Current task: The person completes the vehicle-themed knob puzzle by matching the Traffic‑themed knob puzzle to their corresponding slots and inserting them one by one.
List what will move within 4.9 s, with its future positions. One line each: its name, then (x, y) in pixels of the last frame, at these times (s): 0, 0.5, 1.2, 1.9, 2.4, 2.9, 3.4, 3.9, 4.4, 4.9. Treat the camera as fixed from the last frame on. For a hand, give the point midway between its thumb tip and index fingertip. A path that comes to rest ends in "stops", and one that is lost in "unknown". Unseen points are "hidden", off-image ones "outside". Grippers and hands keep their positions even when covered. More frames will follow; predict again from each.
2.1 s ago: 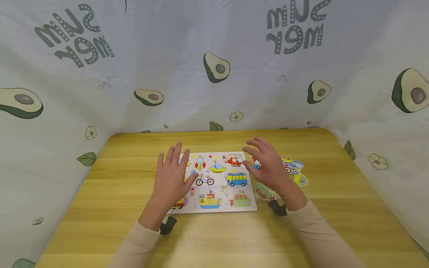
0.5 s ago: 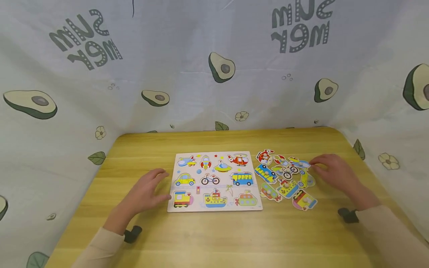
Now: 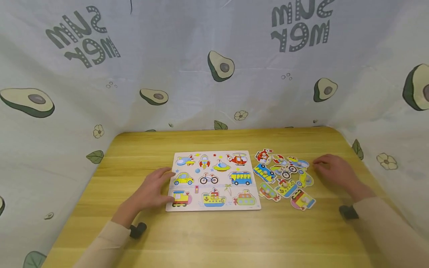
blue airplane puzzle piece: (298, 162) (298, 162) (298, 162) (298, 161) (305, 163) (304, 163) (303, 155) (287, 142) (250, 138) (229, 140)
right hand: (323, 165) (315, 161) (309, 164) (309, 163) (314, 164) (312, 163) (313, 154) (297, 142) (261, 138) (238, 140)

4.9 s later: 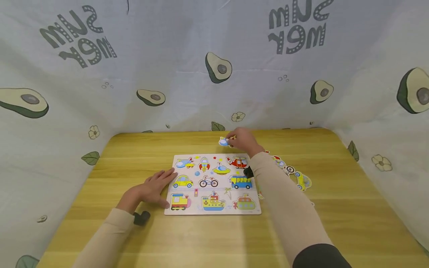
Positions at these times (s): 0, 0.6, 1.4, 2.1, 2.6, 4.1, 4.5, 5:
blue airplane puzzle piece: (227, 141) (202, 152) (185, 164) stops
right hand: (235, 141) (210, 151) (193, 164) (192, 163) (192, 164) (231, 136) (264, 144) (272, 157)

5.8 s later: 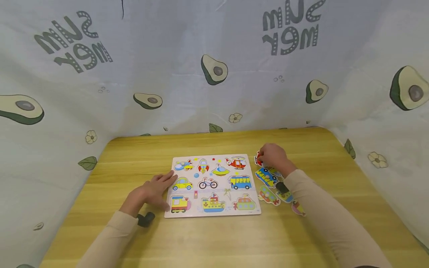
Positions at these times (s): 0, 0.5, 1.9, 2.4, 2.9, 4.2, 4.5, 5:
red helicopter puzzle piece: (259, 159) (259, 155) (259, 149) (253, 149) (239, 156) (234, 163) stops
right hand: (268, 159) (269, 155) (269, 150) (263, 151) (250, 157) (244, 164) stops

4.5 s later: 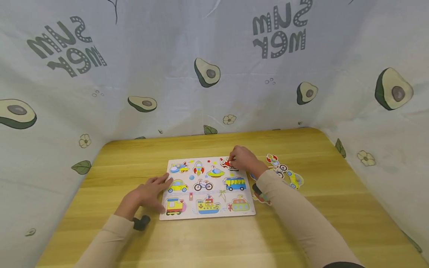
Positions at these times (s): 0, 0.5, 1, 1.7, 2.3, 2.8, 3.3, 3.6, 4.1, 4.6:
right hand: (238, 165) (240, 167) (241, 167) (238, 164) (239, 166) (237, 164) (242, 161) (269, 152) (281, 167) (279, 171)

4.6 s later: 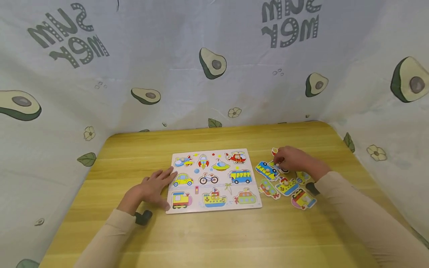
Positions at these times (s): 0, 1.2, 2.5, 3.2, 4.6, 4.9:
yellow and blue UFO puzzle piece: hidden (270, 159) (262, 157) (228, 161) (219, 164) (221, 164)
right hand: (285, 166) (285, 161) (272, 156) (239, 162) (228, 166) (239, 154)

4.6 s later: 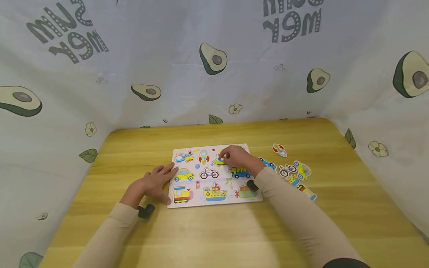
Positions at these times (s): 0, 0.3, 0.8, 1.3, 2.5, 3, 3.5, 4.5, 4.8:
right hand: (229, 162) (239, 151) (298, 140) (306, 149) (330, 159) (321, 165) (292, 152) (285, 150) (284, 152)

